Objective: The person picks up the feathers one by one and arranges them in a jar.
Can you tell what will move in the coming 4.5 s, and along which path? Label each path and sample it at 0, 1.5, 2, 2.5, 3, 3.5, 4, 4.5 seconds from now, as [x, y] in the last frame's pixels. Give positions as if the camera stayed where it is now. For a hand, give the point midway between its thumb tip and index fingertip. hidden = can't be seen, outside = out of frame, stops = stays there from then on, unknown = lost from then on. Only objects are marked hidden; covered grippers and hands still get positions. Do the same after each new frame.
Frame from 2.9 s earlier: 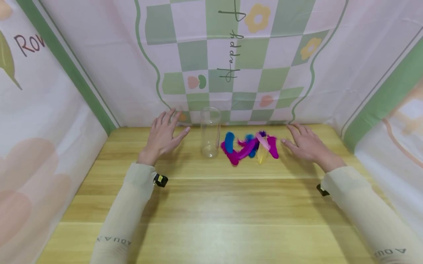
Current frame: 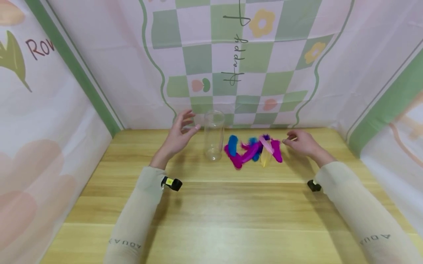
left hand: [204, 117] [216, 118] [219, 118] [221, 119] [223, 120] stops
right hand: [294, 137] [292, 140] [291, 143] [287, 146] [285, 146] [284, 147] [287, 146] [291, 144]

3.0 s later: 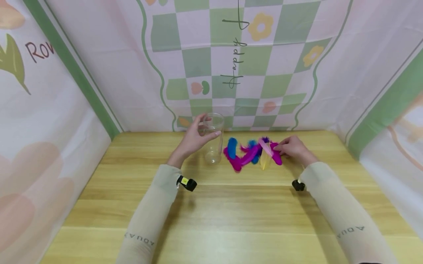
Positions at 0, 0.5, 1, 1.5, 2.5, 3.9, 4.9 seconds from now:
magenta feather: [276, 154] [277, 153] [278, 152] [283, 152] [283, 147] [274, 138] [269, 132]
right hand: [284, 149] [284, 149] [286, 148] [290, 146] [294, 143] [287, 136] [283, 132]

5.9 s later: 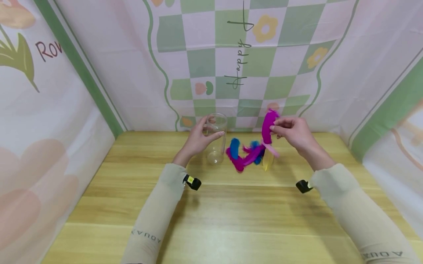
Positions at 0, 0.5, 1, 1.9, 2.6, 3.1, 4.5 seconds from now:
magenta feather: [268, 126] [263, 120] [256, 116] [249, 113] [244, 109] [239, 105] [228, 102]
right hand: [280, 127] [276, 121] [269, 116] [261, 113] [257, 110] [252, 106] [241, 105]

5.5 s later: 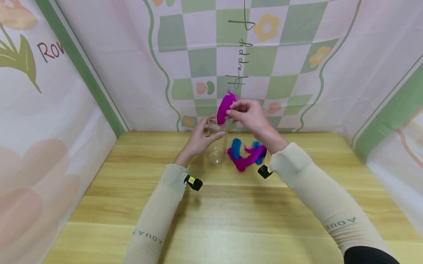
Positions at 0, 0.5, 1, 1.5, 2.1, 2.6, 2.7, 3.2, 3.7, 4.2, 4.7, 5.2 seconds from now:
magenta feather: [224, 109] [222, 110] [222, 112] [222, 115] [217, 120] [216, 152] stops
right hand: [237, 111] [234, 112] [234, 115] [233, 117] [233, 118] [235, 119] [236, 119] [243, 120] [247, 122] [252, 125] [256, 127] [259, 128]

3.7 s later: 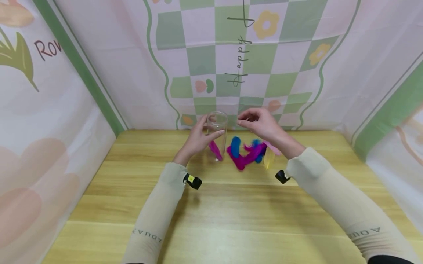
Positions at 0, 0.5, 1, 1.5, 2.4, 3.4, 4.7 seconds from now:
right hand: [246, 121] [251, 123] [255, 125] [258, 127] [265, 130] [268, 134] [273, 138]

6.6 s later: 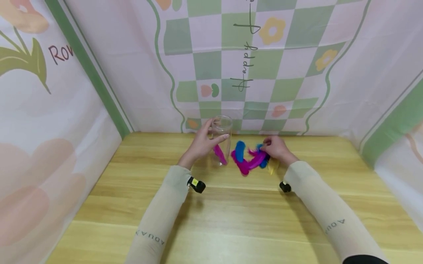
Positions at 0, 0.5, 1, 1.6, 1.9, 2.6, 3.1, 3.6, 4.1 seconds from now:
blue feather: [263, 156] [264, 155] [265, 154] [266, 152] [268, 151] [270, 150] [272, 148] [275, 147] [277, 146]
right hand: [271, 146] [270, 145] [272, 143] [275, 142] [276, 141] [280, 140] [283, 137] [287, 135] [289, 134]

